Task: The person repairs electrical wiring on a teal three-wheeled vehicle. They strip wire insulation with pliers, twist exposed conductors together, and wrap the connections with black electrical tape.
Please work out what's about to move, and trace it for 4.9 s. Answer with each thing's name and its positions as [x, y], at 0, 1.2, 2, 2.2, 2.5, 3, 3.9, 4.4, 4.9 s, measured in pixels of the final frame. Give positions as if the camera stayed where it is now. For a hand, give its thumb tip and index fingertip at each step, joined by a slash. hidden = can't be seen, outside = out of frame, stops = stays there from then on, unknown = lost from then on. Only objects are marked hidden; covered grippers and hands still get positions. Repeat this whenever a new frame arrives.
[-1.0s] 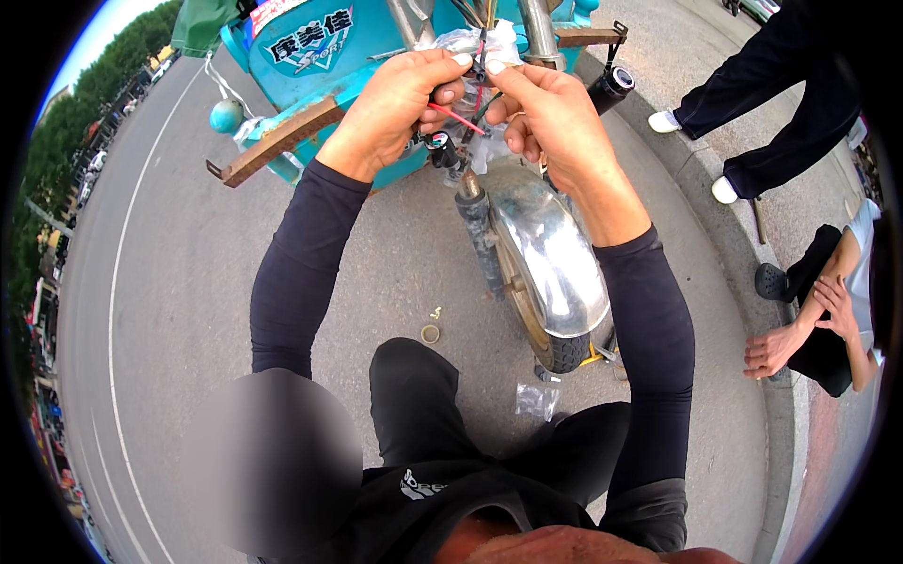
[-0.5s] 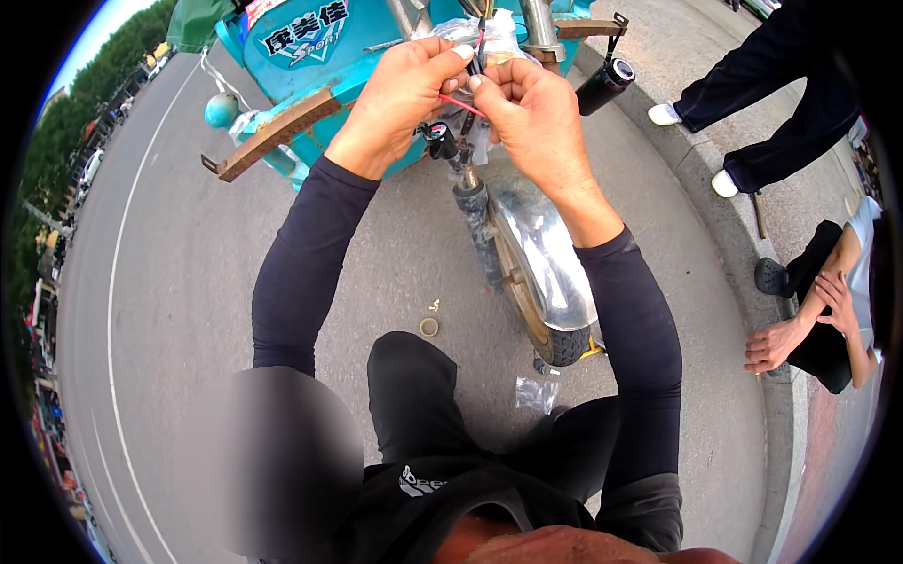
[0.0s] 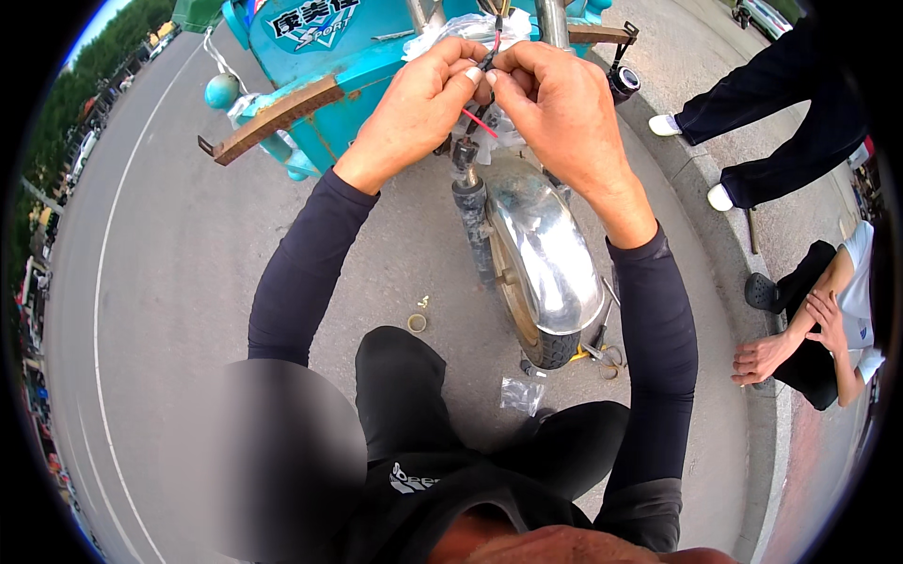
red and black wire bundle: [481, 76] [478, 65] [477, 62] [481, 58] [473, 52] [477, 51] [524, 58] [543, 52] [537, 48]
black ignition switch with red lead: [440, 142] [410, 124] [405, 109] [403, 105] [401, 100] [395, 92] hidden hidden [426, 117]
left hand: [479, 69]/[488, 60] [461, 44]/[470, 60] [457, 49]/[449, 55] [464, 40]/[467, 48] [447, 17]/[452, 38] [452, 25]/[448, 35] [459, 41]/[467, 29] [513, 46]/[531, 33] [523, 38]/[526, 25]
right hand: [500, 81]/[510, 74] [493, 60]/[484, 37] [476, 39]/[483, 53] [473, 24]/[476, 28] [476, 21]/[476, 16] [474, 22]/[480, 20] [523, 54]/[522, 55] [556, 58]/[534, 67] [536, 55]/[547, 37]

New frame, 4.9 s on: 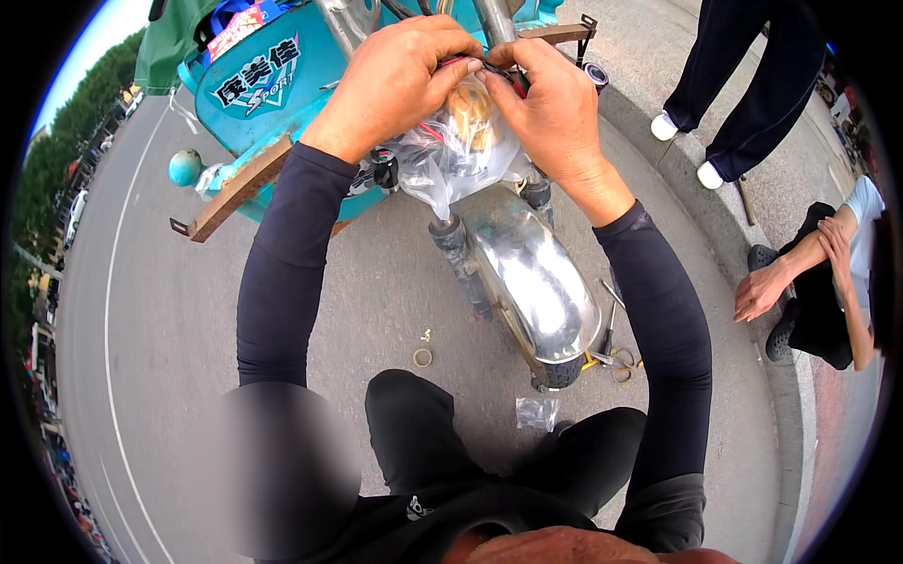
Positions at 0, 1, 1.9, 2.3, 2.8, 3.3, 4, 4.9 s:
red and black wire bundle: [488, 70] [470, 82] [464, 115] [460, 100] [463, 104] [453, 128] [459, 104] [464, 113]
left hand: [471, 62]/[472, 47] [498, 104]/[459, 82] [467, 83]/[473, 79] [457, 90]/[457, 93] [465, 104]/[455, 84] [446, 101]/[457, 87] [460, 119]/[446, 104] [470, 117]/[458, 109]
right hand: [489, 78]/[496, 56] [477, 61]/[473, 73] [467, 93]/[463, 109] [467, 98]/[459, 71] [481, 84]/[477, 82] [471, 109]/[462, 121] [475, 91]/[470, 80] [476, 113]/[464, 94]

